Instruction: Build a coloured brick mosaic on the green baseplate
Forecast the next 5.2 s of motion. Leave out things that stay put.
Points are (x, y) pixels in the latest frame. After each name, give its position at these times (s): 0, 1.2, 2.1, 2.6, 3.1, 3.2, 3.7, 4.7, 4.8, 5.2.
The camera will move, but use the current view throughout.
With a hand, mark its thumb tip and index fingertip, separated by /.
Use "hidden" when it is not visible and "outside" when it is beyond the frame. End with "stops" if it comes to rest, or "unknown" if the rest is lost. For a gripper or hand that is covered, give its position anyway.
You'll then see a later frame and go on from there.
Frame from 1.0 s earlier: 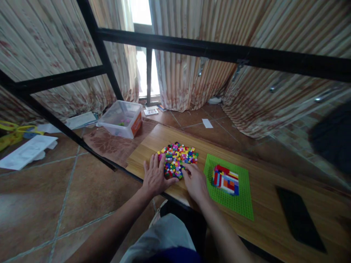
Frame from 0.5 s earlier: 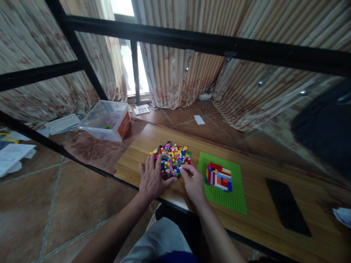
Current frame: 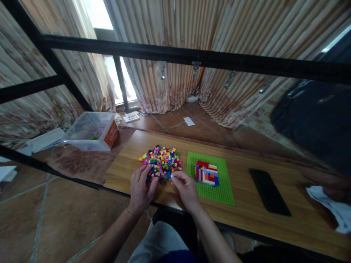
small white brick: (172, 175) (193, 175) (202, 165) (202, 165) (200, 164) (200, 164) hidden hidden hidden hidden
long blue brick: hidden (166, 183) (168, 185) (168, 184) (174, 184) (175, 184) (181, 184) (176, 187) (175, 187) (173, 188)
left hand: (158, 178)/(153, 166) (166, 184)/(169, 182) (167, 184)/(170, 183) (167, 184)/(170, 182) (167, 184)/(170, 182) (167, 184)/(170, 182) (178, 185)/(181, 182) (173, 187)/(176, 187) stops
right hand: (172, 177)/(171, 176) (196, 176)/(191, 175) (204, 164)/(201, 166) (203, 163)/(202, 160) (201, 164)/(200, 162) (201, 163)/(200, 161) (197, 186)/(193, 182) (181, 169)/(180, 169) (180, 170)/(179, 171) (185, 172)/(183, 173)

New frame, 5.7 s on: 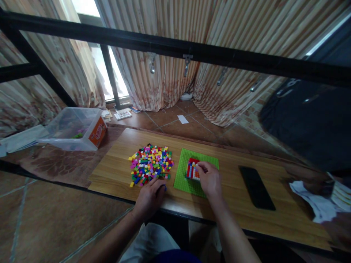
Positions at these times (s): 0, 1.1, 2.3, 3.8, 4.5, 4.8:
right hand: (198, 165)/(196, 166) (197, 159)/(195, 158) (183, 166)/(179, 166) (163, 176)/(162, 172) (161, 175)/(163, 175) (164, 176)/(162, 175)

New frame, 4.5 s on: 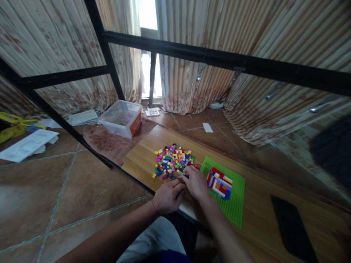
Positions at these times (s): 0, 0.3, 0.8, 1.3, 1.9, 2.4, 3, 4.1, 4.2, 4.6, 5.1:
small white brick: hidden hidden hidden hidden hidden hidden (182, 165) (216, 174) stops
right hand: (181, 175)/(183, 176) (183, 176)/(182, 176) (184, 172)/(181, 174) (184, 170)/(182, 174) (184, 171)/(180, 168) (187, 168)/(180, 168) (184, 168)/(178, 166) (219, 174)/(215, 173) (219, 174)/(216, 173) (218, 174)/(214, 173) (218, 179)/(214, 172)

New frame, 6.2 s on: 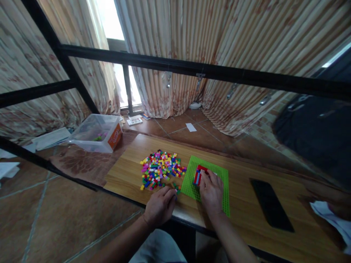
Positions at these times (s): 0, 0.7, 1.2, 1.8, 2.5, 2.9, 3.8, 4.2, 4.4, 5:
left hand: (175, 198)/(178, 197) (175, 198)/(177, 196) (174, 198)/(177, 195) (175, 197)/(178, 195) (175, 197)/(178, 195) (175, 197)/(177, 194) (175, 197)/(177, 194) (175, 198)/(177, 193) (176, 197)/(177, 193) (174, 195)/(177, 189)
right hand: (204, 179)/(201, 171) (204, 180)/(201, 172) (212, 174)/(211, 167) (202, 169)/(200, 166) (199, 169)/(200, 167) (200, 170)/(199, 167) (184, 191)/(179, 190) (179, 191)/(178, 195) (178, 192)/(177, 196) (182, 187)/(181, 190)

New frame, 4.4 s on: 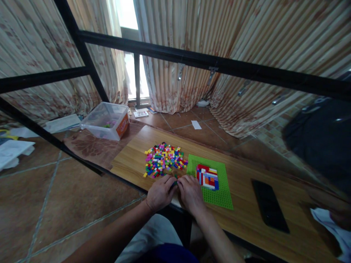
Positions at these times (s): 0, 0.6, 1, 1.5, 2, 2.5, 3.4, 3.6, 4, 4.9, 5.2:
small blue brick: hidden hidden hidden hidden hidden hidden (218, 181) (216, 176) (209, 171) (205, 171) (205, 170)
left hand: (176, 187)/(177, 183) (174, 184)/(178, 179) (173, 180)/(174, 170) (173, 180)/(175, 179) (173, 180)/(173, 175) (173, 181)/(173, 181) (175, 181)/(176, 181) (175, 183)/(178, 183) stops
right hand: (179, 182)/(177, 186) (183, 178)/(181, 181) (179, 178)/(177, 179) (177, 178)/(176, 182) (185, 170)/(182, 166) (176, 167)/(174, 167) (217, 182)/(217, 180) (217, 178)/(215, 175) (211, 172)/(210, 171) (207, 173)/(205, 171) (208, 173)/(205, 171)

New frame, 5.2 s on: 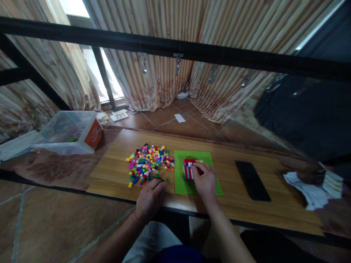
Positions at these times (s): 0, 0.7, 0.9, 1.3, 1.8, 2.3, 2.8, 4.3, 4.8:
long blue brick: hidden hidden hidden hidden (161, 182) (178, 168) (186, 164) (186, 163) hidden
left hand: (165, 187)/(167, 186) (165, 187)/(167, 186) (164, 187)/(167, 186) (165, 187)/(167, 186) (161, 184)/(164, 179) (177, 170)/(179, 166) (187, 167)/(188, 164) (186, 166)/(191, 164) (187, 165)/(190, 169)
right hand: (194, 167)/(192, 166) (192, 165)/(192, 163) (193, 164)/(191, 163) (193, 166)/(190, 163) (196, 168)/(192, 161) (213, 176)/(210, 171) (212, 176)/(208, 173) (203, 163)/(200, 163) (194, 160)/(197, 158)

